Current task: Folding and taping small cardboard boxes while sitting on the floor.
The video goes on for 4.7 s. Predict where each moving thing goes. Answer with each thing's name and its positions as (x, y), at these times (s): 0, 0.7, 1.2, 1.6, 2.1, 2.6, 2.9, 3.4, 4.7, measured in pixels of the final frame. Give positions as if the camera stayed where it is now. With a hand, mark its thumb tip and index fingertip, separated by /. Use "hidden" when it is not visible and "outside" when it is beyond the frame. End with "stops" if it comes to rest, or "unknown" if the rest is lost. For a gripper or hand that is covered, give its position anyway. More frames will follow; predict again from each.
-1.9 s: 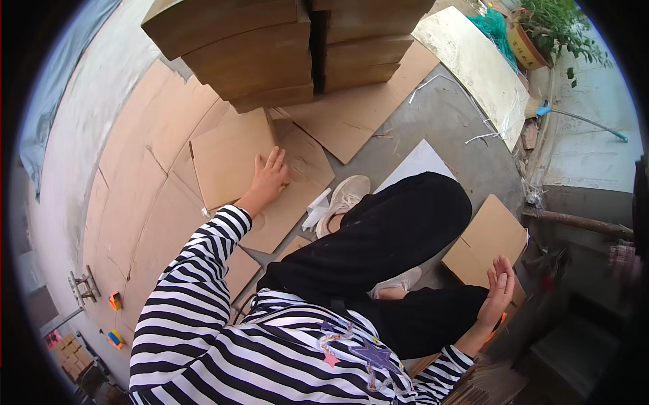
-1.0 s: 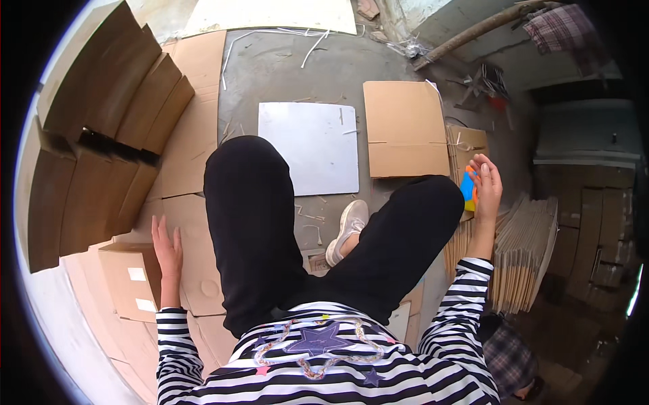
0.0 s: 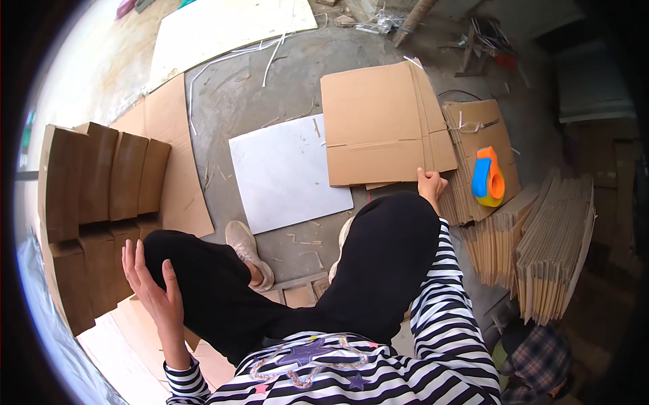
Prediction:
small brown cardboard box: (374, 125) (359, 126) (309, 142) (302, 152) (288, 156) (281, 170) (290, 173) (286, 158) (296, 164)
left hand: (162, 260)/(142, 241) (329, 185)/(318, 174) (319, 131)/(287, 120) (299, 162)/(272, 153) (278, 172)/(241, 146) (207, 164)/(196, 145) (224, 168)/(214, 175) (228, 171)/(220, 172) (271, 166)/(256, 134)
right hand: (420, 169)/(426, 175) (397, 173)/(401, 177) (344, 212)/(351, 195) (303, 195)/(316, 175) (310, 188)/(322, 183) (306, 165)/(319, 163) (314, 148)/(330, 143) (323, 150)/(333, 147) (294, 172)/(308, 165)

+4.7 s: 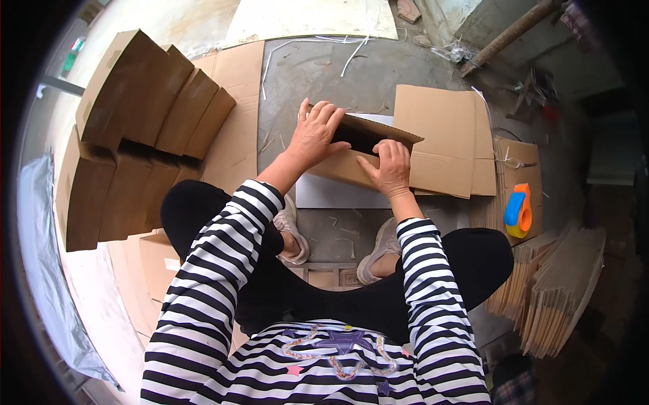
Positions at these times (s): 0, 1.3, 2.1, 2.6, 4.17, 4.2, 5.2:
small brown cardboard box: (359, 152) (350, 168) (357, 172) (360, 173) (358, 174) (364, 176) (383, 179)
blue and orange tape dispenser: (518, 211) (518, 211) (518, 211) (518, 211) (517, 209) (519, 212) (467, 125)
left hand: (344, 144)/(341, 111) (350, 142)/(315, 127) (364, 155)/(338, 125) (370, 159)/(346, 128) (363, 157)/(341, 125) (366, 158)/(345, 126) (387, 171)/(365, 139)
right hand: (364, 154)/(379, 152) (362, 198)/(381, 162) (358, 200)/(381, 169) (379, 137)/(387, 118) (518, 176)/(520, 188) (519, 188)/(522, 199) (493, 132)/(475, 128)

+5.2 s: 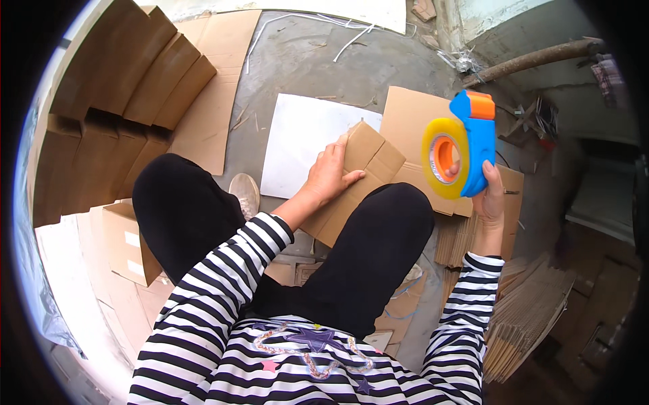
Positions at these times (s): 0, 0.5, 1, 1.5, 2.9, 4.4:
small brown cardboard box: (355, 182) (345, 184) (338, 187) (334, 186) (347, 185) (331, 190)
blue and orange tape dispenser: (459, 145) (362, 127) (351, 135) (337, 130) (344, 140) (376, 156)
left hand: (361, 174)/(345, 135) (368, 176)/(349, 139) (351, 129)/(361, 131) (361, 114)/(363, 122) (348, 143)/(348, 141) (363, 194)/(351, 159)
right hand: (487, 162)/(467, 152) (412, 129)/(403, 134) (403, 139)/(403, 141) (398, 136)/(401, 138) (402, 144)/(409, 158) (379, 136)/(388, 144)

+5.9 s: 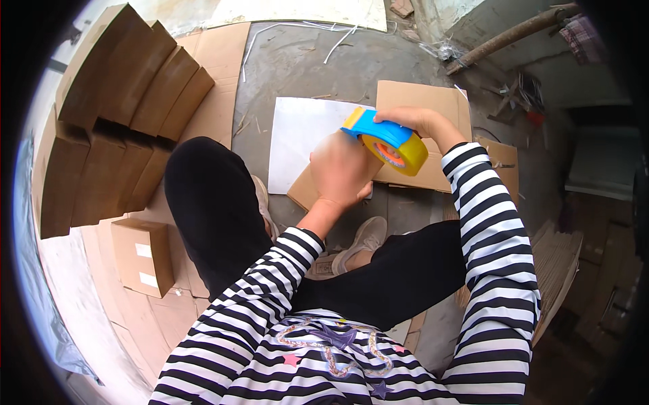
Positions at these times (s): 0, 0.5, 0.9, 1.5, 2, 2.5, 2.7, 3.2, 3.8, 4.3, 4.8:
small brown cardboard box: (335, 174) (338, 167) (342, 161) (339, 161) (337, 162) (336, 162) (336, 162) (338, 163) (327, 158) (333, 157) (334, 158)
blue and orange tape dispenser: (385, 140) (410, 160) (433, 190) (424, 189) (422, 189) (416, 184) (408, 177) (415, 175) (419, 126) (388, 122) (460, 131)
left hand: (368, 184)/(358, 149) (369, 184)/(356, 149) (367, 182)/(355, 147) (361, 182)/(356, 142) (365, 172)/(353, 135) unknown
right hand: (371, 121)/(376, 129) (407, 144)/(408, 153) (432, 178)/(433, 190) (422, 184)/(420, 191) (419, 186)/(416, 191) (407, 177)/(408, 181) (391, 164)/(395, 173) (412, 170)/(411, 180) (424, 118)/(424, 129) (389, 116)/(396, 128) (461, 126)/(460, 137)

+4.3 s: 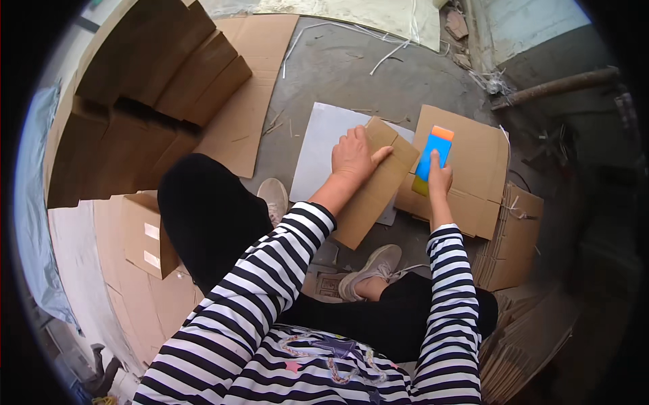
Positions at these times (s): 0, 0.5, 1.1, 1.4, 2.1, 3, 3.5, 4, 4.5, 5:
blue and orange tape dispenser: (433, 159) (501, 186) (524, 245) (521, 250) (517, 245) (515, 247) (535, 276) (397, 300) (357, 261) (385, 240)
left hand: (391, 152)/(361, 135) (371, 125)/(360, 136) (374, 130)/(361, 140) (371, 128)/(359, 141) (364, 124)/(359, 137) (368, 123)/(355, 136) (422, 160)/(418, 146) (384, 221)/(380, 240) (346, 198)/(348, 205) (314, 160)/(316, 166)
right hand: (434, 151)/(437, 163) (502, 178)/(497, 187) (520, 233)/(523, 250) (517, 215)/(529, 222) (425, 152)/(414, 141) (505, 241)/(511, 253) (540, 290)/(528, 267) (448, 311)/(433, 254) (410, 274)/(403, 248) (419, 239)/(418, 240)

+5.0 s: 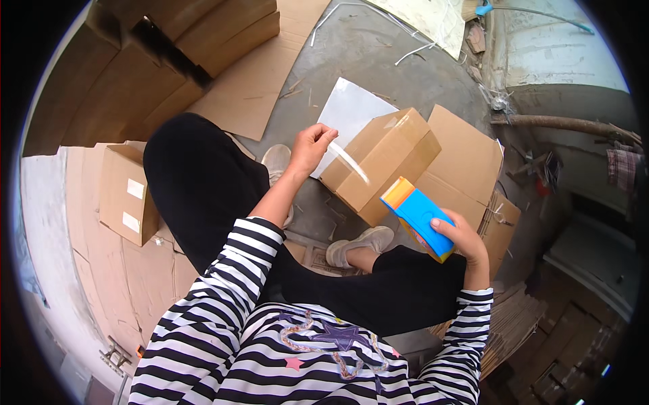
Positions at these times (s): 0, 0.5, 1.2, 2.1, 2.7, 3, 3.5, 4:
small brown cardboard box: (381, 165) (387, 167) (386, 166) (397, 169) (400, 174) (404, 176) (406, 178) (409, 180)
blue and orange tape dispenser: (419, 219) (412, 213) (411, 216) (415, 218) (415, 219) (414, 218) (437, 245) (437, 249)
left hand: (337, 133)/(335, 139) (353, 160)/(351, 164) (350, 162)/(344, 163) (373, 192)/(381, 170) (369, 193)/(386, 170) (368, 194)/(383, 170) unknown
right hand: (435, 221)/(426, 223) (423, 215)/(421, 218) (425, 210)/(424, 214) (419, 210)/(414, 209) (412, 210)/(405, 207) (411, 213)/(405, 211) (434, 241)/(427, 241) (433, 244)/(429, 243)

